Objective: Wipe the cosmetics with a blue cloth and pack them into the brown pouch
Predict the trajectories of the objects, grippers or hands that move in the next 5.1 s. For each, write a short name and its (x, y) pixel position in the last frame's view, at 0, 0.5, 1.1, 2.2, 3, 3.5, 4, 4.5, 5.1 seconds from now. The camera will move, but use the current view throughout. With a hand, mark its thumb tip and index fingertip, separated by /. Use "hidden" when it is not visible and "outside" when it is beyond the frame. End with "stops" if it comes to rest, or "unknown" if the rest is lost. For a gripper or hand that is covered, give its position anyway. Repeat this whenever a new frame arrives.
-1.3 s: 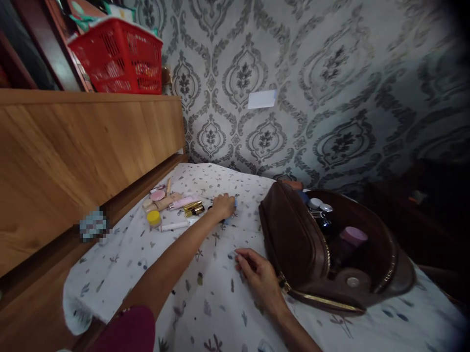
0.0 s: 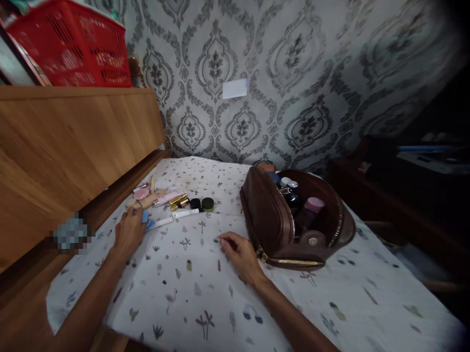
blue cloth: (147, 219) (210, 241) (203, 241) (200, 237) (211, 245) (216, 245) (303, 192) (279, 175) (274, 175)
small jar with yellow lid: hidden hidden (215, 241) (213, 243) (220, 238) (233, 240) (351, 211) (292, 196) (282, 197)
left hand: (146, 216)/(143, 213) (212, 235)/(214, 232) (208, 226)/(208, 222) (211, 229)/(213, 223) (219, 246)/(218, 230) (220, 242)/(229, 228) (294, 188)/(303, 188) (273, 170)/(281, 175) (270, 171)/(277, 175)
right hand: (222, 240)/(217, 241) (209, 251)/(206, 234) (211, 251)/(208, 232) (206, 253)/(209, 232) (220, 234)/(221, 241) (243, 232)/(237, 243) (355, 215)/(355, 205) (296, 202)/(298, 193) (287, 192)/(278, 193)

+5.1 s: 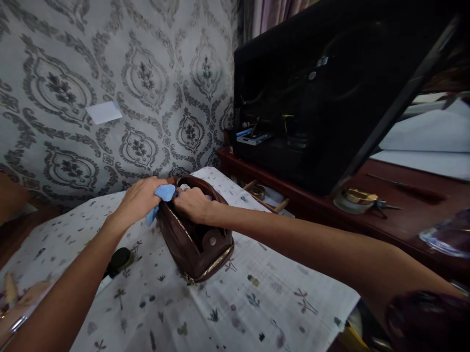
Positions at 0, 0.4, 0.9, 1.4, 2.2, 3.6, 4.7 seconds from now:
blue cloth: (163, 195) (160, 197) (93, 256) (122, 266) (133, 319) (121, 334) (153, 271)
small jar with dark green lid: (122, 258) (122, 258) (122, 258) (131, 272) (151, 301) (137, 307) (190, 225)
left hand: (156, 194)/(167, 193) (157, 196)/(170, 190) (101, 235)/(92, 256) (121, 266)/(123, 247) (146, 280)/(140, 291) (124, 294)/(132, 279) (164, 252)/(167, 236)
right hand: (182, 203)/(179, 207) (185, 197)/(180, 201) (187, 323)/(191, 338) (140, 320)/(134, 316) (145, 328)/(142, 296) (127, 343)/(139, 295) (196, 243)/(194, 204)

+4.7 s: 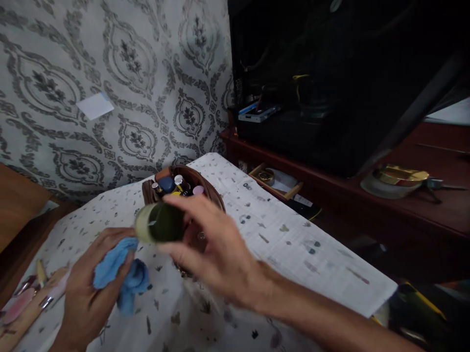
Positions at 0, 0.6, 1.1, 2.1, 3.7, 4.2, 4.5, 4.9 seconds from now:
blue cloth: (123, 272) (129, 292) (135, 298) (140, 302) (127, 317) (109, 308) (100, 321) (105, 276)
small jar with dark green lid: (159, 224) (183, 209) (182, 211) (168, 224) (184, 223) (184, 217) stops
left hand: (136, 252)/(143, 235) (138, 272)/(146, 260) (143, 289)/(152, 276) (144, 294)/(152, 276) (134, 296)/(141, 280) (115, 288)/(123, 274) (103, 295)/(111, 283) (107, 258)/(109, 249)
right hand: (156, 247)/(157, 202) (183, 215)/(182, 203) (191, 219)/(183, 213) (166, 245)/(181, 254) (173, 221)/(180, 226) unknown

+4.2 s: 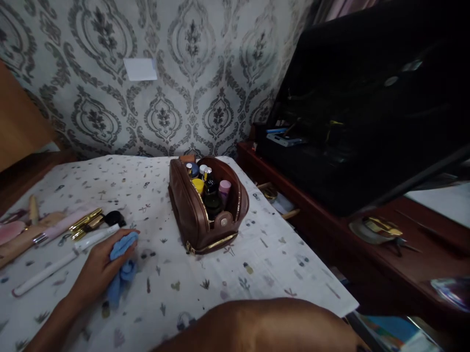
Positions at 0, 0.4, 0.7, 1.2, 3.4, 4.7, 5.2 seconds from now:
blue cloth: (123, 259) (105, 269) (108, 232) (116, 218) hidden hidden hidden
round pink compact: (10, 232) (10, 232) (10, 232) (10, 232) hidden (132, 265) (133, 267)
left hand: (134, 243)/(137, 234) (114, 247)/(118, 239) (115, 216)/(118, 208) (122, 206)/(122, 205) unknown

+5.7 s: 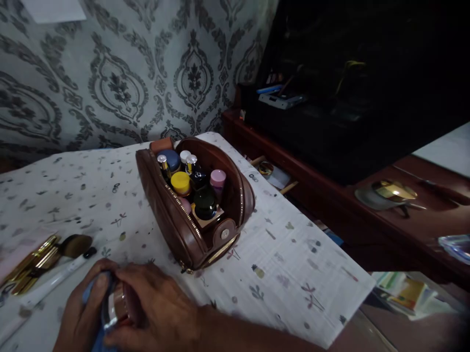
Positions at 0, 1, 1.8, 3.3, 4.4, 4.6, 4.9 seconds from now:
blue cloth: (94, 308) outside (102, 311) (82, 331) (89, 321) (81, 328) (88, 329)
round pink compact: (119, 306) (110, 297) hidden (113, 293) (105, 310) (99, 320) (110, 330)
left hand: (105, 272)/(113, 270) (108, 324)/(115, 282) (110, 336)/(115, 299) (96, 325)/(89, 268) (101, 337)/(102, 278) (95, 346)/(100, 287) outside/(110, 297)
right hand: outside/(110, 271) (112, 301)/(118, 265) (114, 318)/(121, 311) (119, 297)/(136, 263) (102, 324)/(120, 290) (96, 337)/(117, 295) (99, 336)/(112, 297)

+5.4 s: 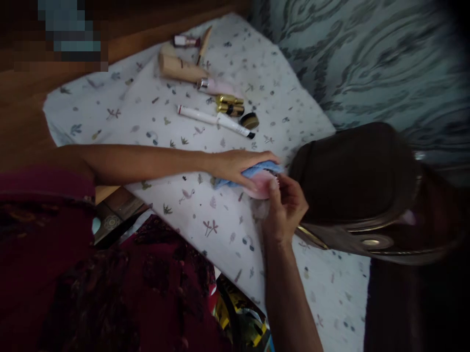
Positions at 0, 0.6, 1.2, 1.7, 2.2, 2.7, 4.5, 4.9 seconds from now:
blue cloth: (256, 171) (251, 166) (292, 171) (411, 267) hidden hidden (348, 259) (261, 168)
round pink compact: (261, 184) (275, 173) (317, 179) hidden (465, 245) (383, 238) (404, 241) hidden
left hand: (254, 192)/(281, 168) (268, 188)/(281, 150) (289, 180)/(336, 153) (398, 250)/(431, 260) (333, 249)/(351, 262) (348, 260)/(350, 260) (345, 244)/(353, 253) (255, 169)/(265, 169)
right hand: (271, 181)/(272, 175) (287, 178)/(284, 172) (350, 186)/(325, 186) unknown

